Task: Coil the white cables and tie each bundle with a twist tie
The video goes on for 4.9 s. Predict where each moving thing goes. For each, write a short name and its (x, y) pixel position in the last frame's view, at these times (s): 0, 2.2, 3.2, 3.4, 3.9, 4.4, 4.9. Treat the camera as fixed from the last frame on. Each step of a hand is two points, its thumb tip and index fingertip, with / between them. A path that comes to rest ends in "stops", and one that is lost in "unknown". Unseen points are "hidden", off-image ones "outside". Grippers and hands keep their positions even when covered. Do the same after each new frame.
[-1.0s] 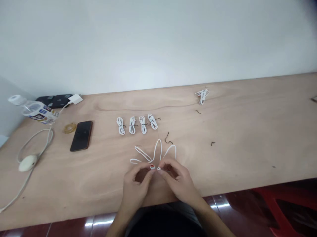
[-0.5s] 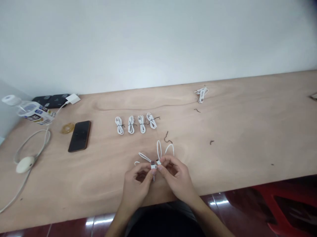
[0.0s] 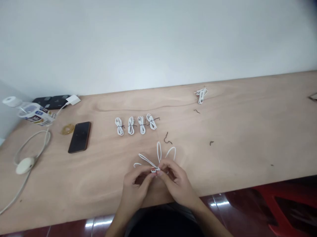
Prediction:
white USB cable: (157, 159) (159, 153) (149, 130) (148, 130) (152, 140) (148, 138) (147, 131)
black twist tie: (167, 139) (167, 139) (164, 137) (166, 125) (150, 124) (146, 129) (144, 133)
left hand: (153, 173)/(154, 171) (156, 156)/(157, 152) (146, 134)/(144, 145) (145, 134)/(143, 145) (153, 143)/(153, 153) (147, 141)/(148, 139) (145, 138)/(144, 145)
right hand: (159, 171)/(159, 171) (158, 153)/(148, 154) (170, 141)/(167, 144) (169, 130)/(167, 133) (153, 129)/(151, 131) (148, 130)/(151, 137) (146, 135)/(148, 142)

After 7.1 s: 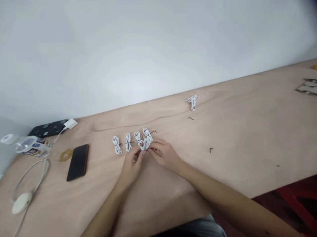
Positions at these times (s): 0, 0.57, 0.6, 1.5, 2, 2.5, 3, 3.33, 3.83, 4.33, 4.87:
white USB cable: (145, 144) (141, 148) (142, 149) (139, 149) (140, 149) (140, 148) (139, 148) (141, 148) (159, 133) (164, 143) (164, 144)
black twist tie: hidden hidden hidden (146, 152) (146, 151) (146, 151) (145, 151) (146, 151) (160, 133) (163, 140) (163, 139)
left hand: (145, 151)/(147, 153) (144, 152)/(145, 151) (144, 152)/(145, 151) (143, 153)/(142, 153) (145, 151)/(146, 151) (146, 151)/(145, 153) (145, 151)/(144, 153) (146, 151)/(144, 156) (96, 152)/(93, 148) (88, 154)/(72, 154) (66, 169)/(64, 170)
right hand: (150, 150)/(145, 151) (147, 149)/(147, 152) (147, 149)/(147, 152) (149, 151)/(147, 152) (150, 149)/(148, 151) (148, 149)/(149, 152) (148, 148)/(149, 154) (149, 150)/(148, 153) (164, 130)/(164, 133) (163, 130)/(162, 129) (165, 128)/(163, 128)

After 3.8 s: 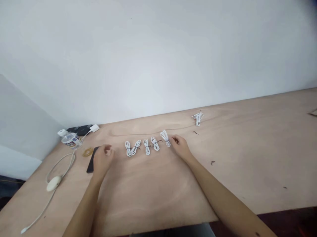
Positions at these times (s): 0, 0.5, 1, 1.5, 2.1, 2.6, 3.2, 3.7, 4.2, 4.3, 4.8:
white USB cable: (165, 138) (170, 149) (170, 150) (168, 152) (163, 146) stops
white USB cable: (128, 149) (128, 149) (128, 149) (128, 149) (128, 149) (130, 149) (143, 152) (152, 159) (154, 161) (153, 159) (156, 158)
black twist tie: (167, 140) (170, 147) stops
black twist tie: (129, 149) (129, 149) (129, 149) (129, 149) (129, 149) (135, 150) (145, 152) (154, 159) (156, 162) (156, 161) (156, 159)
black smartphone: (93, 160) (100, 152) (99, 157) stops
left hand: (115, 150)/(113, 147) (108, 152)/(97, 151) (92, 160)/(89, 162) unknown
right hand: (172, 139)/(171, 142) (171, 139)/(170, 139) (173, 138)/(171, 138) (173, 138)/(172, 139) (168, 142)/(172, 141) (161, 152)/(161, 149) (157, 156)/(153, 154) (156, 161)/(153, 161) (158, 159)/(159, 163) stops

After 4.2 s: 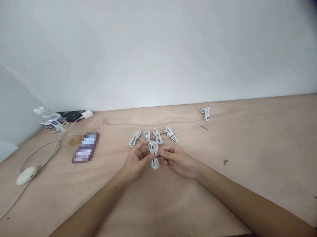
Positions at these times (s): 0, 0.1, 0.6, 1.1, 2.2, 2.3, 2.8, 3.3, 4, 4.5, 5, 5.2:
white USB cable: (154, 155) (153, 153) (156, 151) (162, 164) (160, 154) (158, 151) (156, 148) (157, 155) (157, 157) (156, 155) (156, 153) (159, 151)
black twist tie: (157, 156) (156, 155) (157, 153) (161, 150) (171, 153) stops
left hand: (155, 155)/(154, 145) (154, 152)/(153, 143) (155, 151)/(154, 142) (160, 165)/(161, 152) (153, 154)/(153, 147) (151, 151)/(151, 143) (155, 155)/(154, 147) (160, 163)/(155, 154) (160, 162)/(161, 156) (156, 161)/(158, 156) (147, 158)/(159, 151) (143, 156)/(155, 146)
right hand: (160, 152)/(161, 157) (159, 152)/(160, 157) (159, 154)/(159, 156) (161, 149)/(163, 154) (165, 149)/(162, 146) (164, 151)/(159, 145) (163, 145)/(164, 152) (161, 147)/(164, 157) (156, 158)/(160, 161) (159, 156)/(159, 160) (172, 137)/(169, 138) (190, 128)/(184, 134)

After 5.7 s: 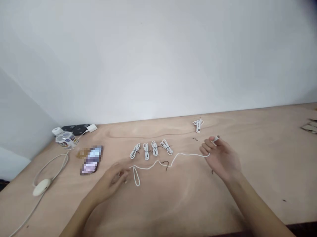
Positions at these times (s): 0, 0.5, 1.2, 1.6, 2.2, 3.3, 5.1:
white USB cable: (159, 163) (157, 171) (168, 177) (169, 177) (169, 177) (164, 186) (158, 191)
right hand: (218, 138)/(213, 141) (209, 177)/(209, 175) (163, 193)/(164, 192) (162, 195)/(163, 194) (162, 195)/(163, 194) (195, 189)/(193, 190) (190, 214)/(196, 220)

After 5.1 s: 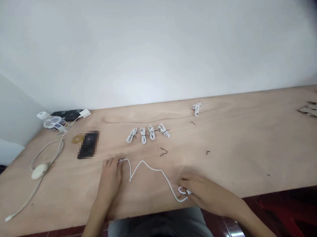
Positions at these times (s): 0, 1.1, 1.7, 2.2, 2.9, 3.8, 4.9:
white USB cable: (154, 171) (151, 164) (165, 166) (161, 168) (161, 169) (160, 169) (158, 169)
left hand: (121, 162)/(125, 159) (124, 158)/(124, 154) (134, 162)/(135, 158) (149, 169)/(148, 164) (150, 174)/(153, 171) (156, 177)/(160, 163) (156, 176)/(162, 181)
right hand: (183, 189)/(188, 194) (168, 170)/(172, 174) (166, 161)/(168, 165) (158, 166)/(154, 162) (153, 161)/(155, 167) (159, 161)/(148, 165) (165, 158)/(157, 158)

